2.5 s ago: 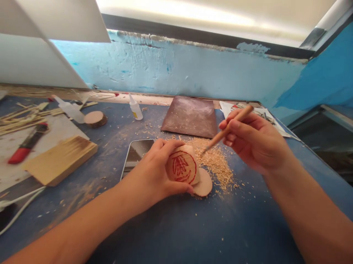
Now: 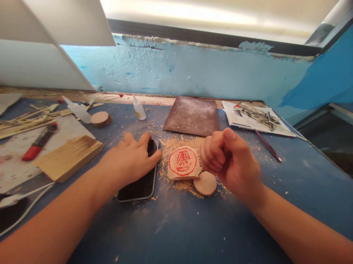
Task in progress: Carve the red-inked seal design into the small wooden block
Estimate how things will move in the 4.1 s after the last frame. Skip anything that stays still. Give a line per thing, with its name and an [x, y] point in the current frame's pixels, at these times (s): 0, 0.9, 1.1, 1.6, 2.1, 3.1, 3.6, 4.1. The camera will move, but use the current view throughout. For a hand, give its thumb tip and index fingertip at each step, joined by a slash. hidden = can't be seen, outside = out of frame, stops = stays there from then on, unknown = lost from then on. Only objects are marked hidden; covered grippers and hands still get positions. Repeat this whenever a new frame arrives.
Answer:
right hand: [226, 127]/[227, 165] [227, 128]/[224, 165] [225, 132]/[228, 168] [243, 119]/[250, 168] [227, 119]/[242, 162] [221, 122]/[239, 160] [223, 122]/[240, 162] [223, 124]/[240, 164]

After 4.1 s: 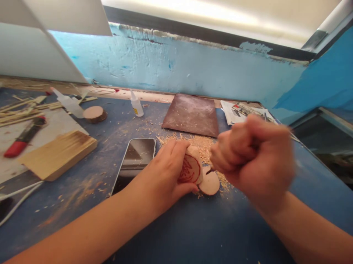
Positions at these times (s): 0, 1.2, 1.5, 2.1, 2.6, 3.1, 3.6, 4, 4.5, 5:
wooden block with red seal design: [189, 167] [190, 168] [190, 167] [190, 166] [190, 167] [187, 163] [199, 172] [192, 161] [192, 163] [193, 165]
wood-handled carving knife: [213, 169] [210, 172] [209, 173] [213, 167] [212, 167] [214, 166] [217, 162] [220, 166] [216, 165] [219, 168]
left hand: [195, 184]/[193, 150] [198, 184]/[197, 152] [198, 185]/[195, 151] [198, 185]/[193, 151] [198, 185]/[193, 150] [197, 154]/[180, 150] [208, 176]/[194, 162] [203, 157]/[192, 152] [202, 163]/[189, 154] [202, 166]/[192, 154]
right hand: [230, 122]/[245, 162] [218, 129]/[235, 169] [222, 125]/[240, 163] [228, 122]/[245, 159] [226, 125]/[241, 162] [231, 119]/[242, 152] [229, 122]/[236, 149] [234, 120]/[242, 149] [233, 123]/[236, 154] [234, 125]/[239, 157]

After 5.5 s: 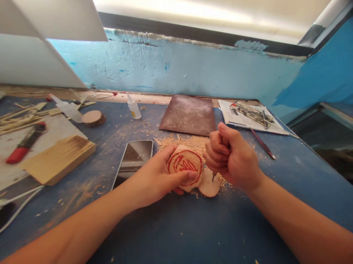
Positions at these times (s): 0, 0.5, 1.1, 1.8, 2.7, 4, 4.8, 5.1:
wooden block with red seal design: [185, 168] [184, 174] [185, 179] [187, 180] [184, 169] [194, 163] stops
wood-handled carving knife: [215, 173] [213, 175] [219, 173] [220, 168] [204, 167] [217, 166] [216, 169] [217, 166]
left hand: [199, 176]/[192, 161] [195, 181]/[187, 171] [196, 196]/[191, 183] [197, 196]/[192, 186] [194, 170]/[186, 158] [202, 163]/[200, 152] [200, 163]/[200, 153] [199, 166]/[198, 155]
right hand: [221, 121]/[232, 153] [236, 122]/[248, 162] [263, 101]/[273, 151] [248, 100]/[269, 146] [223, 125]/[234, 155] [259, 104]/[267, 145] [244, 119]/[256, 151] [240, 124]/[250, 158]

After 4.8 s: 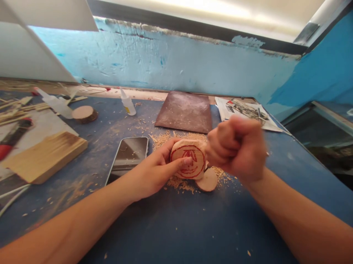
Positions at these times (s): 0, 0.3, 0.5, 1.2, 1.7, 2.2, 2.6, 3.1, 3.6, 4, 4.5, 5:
wooden block with red seal design: [188, 159] [187, 160] [186, 162] [185, 166] stops
wood-handled carving knife: [209, 165] [210, 161] [211, 158] [212, 162] [211, 164] [214, 159] [209, 163] [205, 166] [205, 168] [214, 159] [224, 152] [217, 157]
left hand: [195, 160]/[195, 149] [193, 163]/[193, 152] [192, 168]/[189, 154] [189, 174]/[187, 162] [191, 180]/[190, 176] [191, 180]/[190, 175] [192, 180]/[191, 176] [191, 180]/[191, 176] [190, 180]/[192, 176] [191, 180]/[192, 176] [189, 180]/[194, 176] [192, 179]/[196, 176]
right hand: [237, 114]/[248, 147] [233, 119]/[243, 153] [252, 102]/[254, 148] [234, 100]/[245, 150] [240, 89]/[256, 139] [233, 91]/[252, 139] [236, 88]/[253, 138] [228, 92]/[245, 140] [223, 102]/[240, 146] [237, 95]/[250, 144] [256, 88]/[276, 135] [276, 76]/[270, 146]

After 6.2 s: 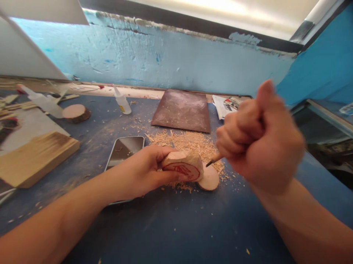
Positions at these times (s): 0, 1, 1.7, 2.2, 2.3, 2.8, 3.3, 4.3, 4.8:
wood-handled carving knife: [216, 158] [217, 156] [217, 161] [213, 161] [208, 167] [212, 164] [216, 161] [208, 166] [215, 161]
right hand: [261, 74]/[261, 138] [243, 90]/[249, 145] [253, 86]/[257, 146] [256, 87]/[258, 154] [251, 89]/[254, 155] [256, 84]/[259, 151] [245, 91]/[248, 153] [248, 92]/[247, 150] [272, 73]/[268, 145]

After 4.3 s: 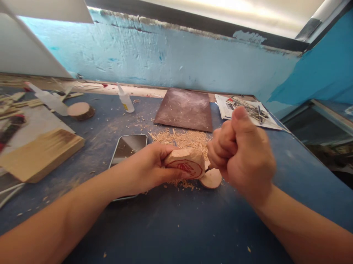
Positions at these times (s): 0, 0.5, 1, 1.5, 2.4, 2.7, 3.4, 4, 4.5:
wood-handled carving knife: [210, 167] [217, 162] [210, 165] [210, 165] [212, 165] [215, 163] [212, 164] [213, 161] [210, 163]
right hand: [251, 95]/[249, 151] [274, 77]/[270, 147] [246, 95]/[245, 146] [241, 99]/[241, 147] [239, 100]/[241, 146] [237, 102]/[240, 148] [236, 101]/[238, 147] [244, 100]/[246, 148] [246, 97]/[245, 148]

